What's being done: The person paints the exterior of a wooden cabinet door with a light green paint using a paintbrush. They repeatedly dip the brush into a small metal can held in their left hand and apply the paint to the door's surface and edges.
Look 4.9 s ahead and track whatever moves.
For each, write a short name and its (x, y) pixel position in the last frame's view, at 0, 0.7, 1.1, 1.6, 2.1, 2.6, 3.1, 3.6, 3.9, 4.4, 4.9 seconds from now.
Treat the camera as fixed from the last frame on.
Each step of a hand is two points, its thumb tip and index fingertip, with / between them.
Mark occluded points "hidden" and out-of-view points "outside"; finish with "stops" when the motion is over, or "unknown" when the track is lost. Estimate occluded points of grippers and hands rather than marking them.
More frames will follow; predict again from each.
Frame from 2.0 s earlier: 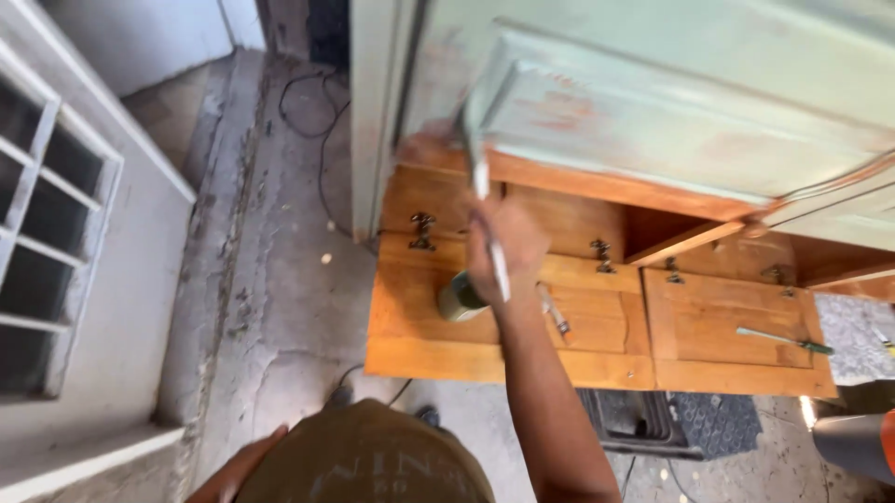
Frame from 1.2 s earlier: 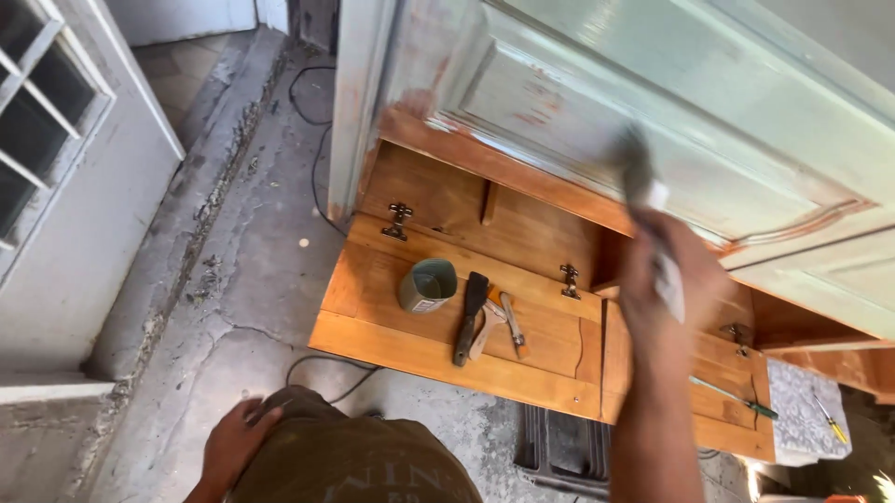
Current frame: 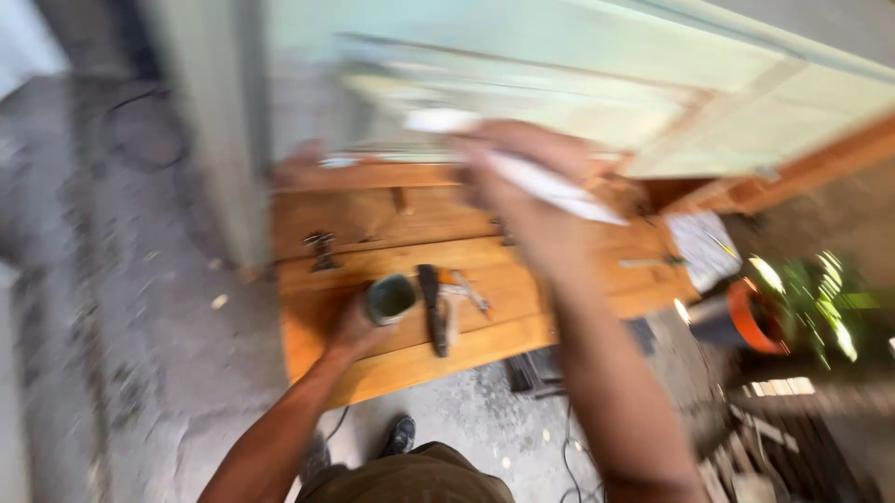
white-handled paintbrush: (468, 140) (665, 149) (701, 176) (684, 180) (791, 147) (757, 122) (700, 152) (665, 190) (765, 139) (676, 174) (751, 131)
small metal paint can: (390, 299) (386, 332) (448, 354) (489, 353) (486, 351) (486, 357) (459, 356) (555, 345) (581, 330) (585, 331) (588, 328)
left hand: (397, 324)/(389, 291) (399, 357)/(351, 318) (458, 373)/(398, 341) (489, 374)/(437, 336) (487, 379)/(444, 329) (483, 385)/(444, 329) (460, 389)/(431, 325) (547, 373)/(510, 318) (570, 360)/(529, 303) (575, 362)/(530, 301) (572, 359)/(542, 298)
right hand: (472, 155)/(465, 141) (664, 164)/(656, 161) (698, 195)/(682, 194) (682, 192)/(669, 190) (807, 170)/(789, 180) (755, 141)/(768, 138) (704, 170)/(705, 187) (679, 200)/(667, 200) (771, 159)/(767, 149) (689, 186)/(679, 193) (766, 133)/(765, 127)

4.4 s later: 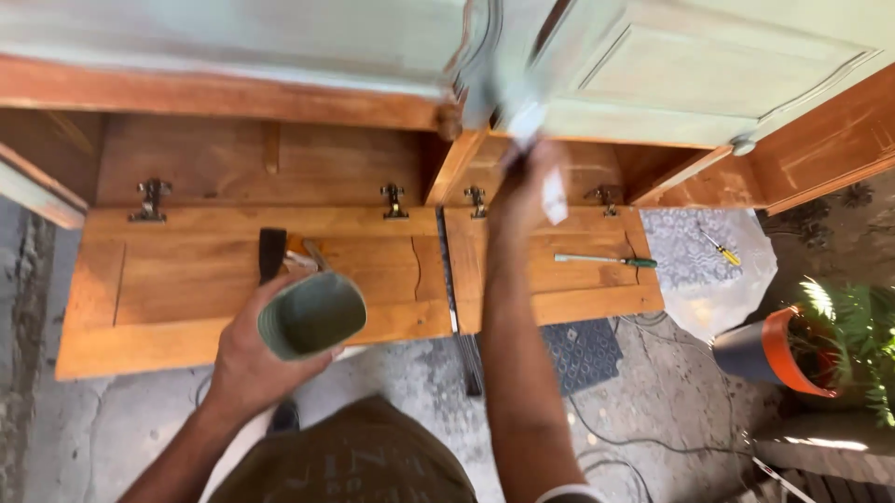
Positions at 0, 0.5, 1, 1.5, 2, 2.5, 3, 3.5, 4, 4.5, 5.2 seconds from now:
white-handled paintbrush: (527, 126) (596, 55) (520, 178) (506, 186) (508, 191) (459, 148) (392, 134) (466, 147) (471, 132) (484, 119) (393, 194)
small metal paint can: (312, 316) (298, 312) (295, 310) (295, 320) (281, 314) (237, 321) (184, 329) (196, 328) (277, 315) (369, 229) (381, 216)
left hand: (338, 359)/(295, 275) (321, 354)/(292, 270) (315, 356)/(292, 268) (310, 363)/(282, 280) (295, 359)/(270, 275) (248, 370)/(232, 281) (199, 379)/(179, 286) (213, 376)/(195, 287) (292, 370)/(265, 275) (365, 270)/(345, 198) (377, 251)/(369, 184)
right hand: (546, 143)/(535, 154) (616, 55)/(615, 46) (527, 190)/(532, 188) (514, 199)/(517, 194) (515, 203)/(518, 198) (462, 155)/(454, 153) (378, 161)/(374, 152) (467, 168)/(457, 164) (471, 144)/(463, 151) (487, 135)/(476, 130) (385, 201)/(378, 201)

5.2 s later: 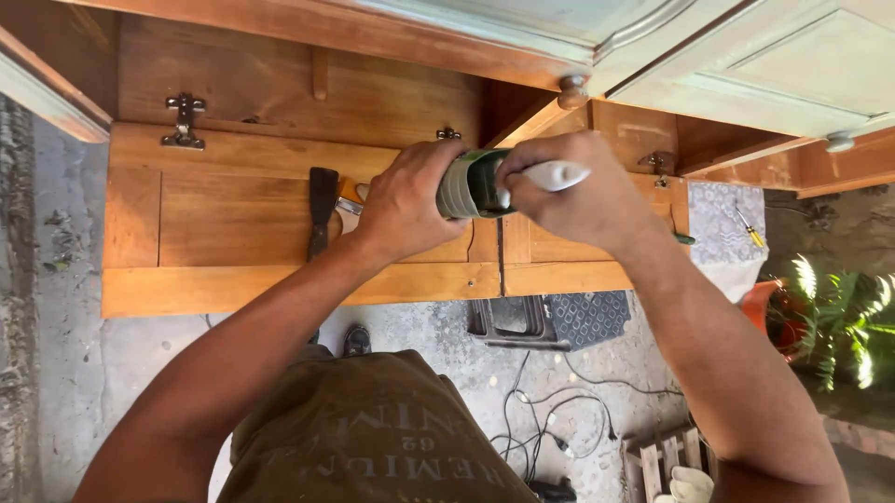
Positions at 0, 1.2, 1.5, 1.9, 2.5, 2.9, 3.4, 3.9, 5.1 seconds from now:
white-handled paintbrush: (524, 179) (583, 197) (694, 186) (719, 73) (723, 86) (732, 64) (635, 54) (689, 61) (634, 92)
small metal paint can: (475, 184) (517, 195) (525, 162) (479, 179) (441, 190) (402, 192) (372, 189) (374, 188) (326, 200)
left hand: (465, 222)/(467, 145) (495, 226)/(504, 161) (513, 206)/(503, 134) (480, 227)/(454, 153) (437, 240)/(419, 158) (396, 239)/(389, 165) (359, 237)/(356, 158) (366, 242)/(359, 151) (310, 251)/(310, 162)
right hand: (515, 186)/(504, 183) (583, 200)/(562, 188) (688, 208)/(685, 199) (699, 109)/(700, 88) (718, 107)/(723, 80) (737, 94)/(749, 78) (647, 90)/(648, 79) (666, 79)/(687, 54) (644, 91)/(640, 74)

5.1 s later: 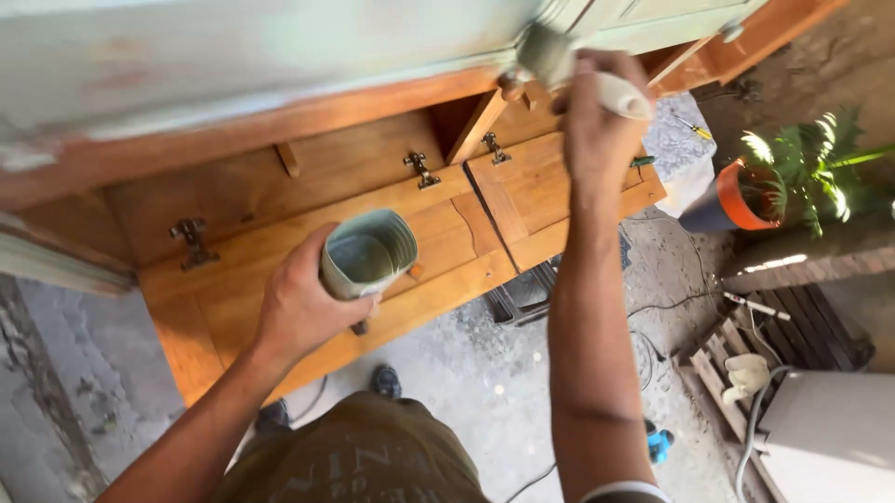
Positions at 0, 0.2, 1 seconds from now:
white-handled paintbrush: (576, 73) (530, 83) (624, 98)
small metal paint can: (369, 254) (338, 262) (303, 278)
left hand: (374, 300)/(344, 230) (341, 308)/(310, 229) (305, 319)/(283, 249)
right hand: (584, 69)/(575, 58) (535, 81)/(522, 75) (653, 80)/(633, 106)

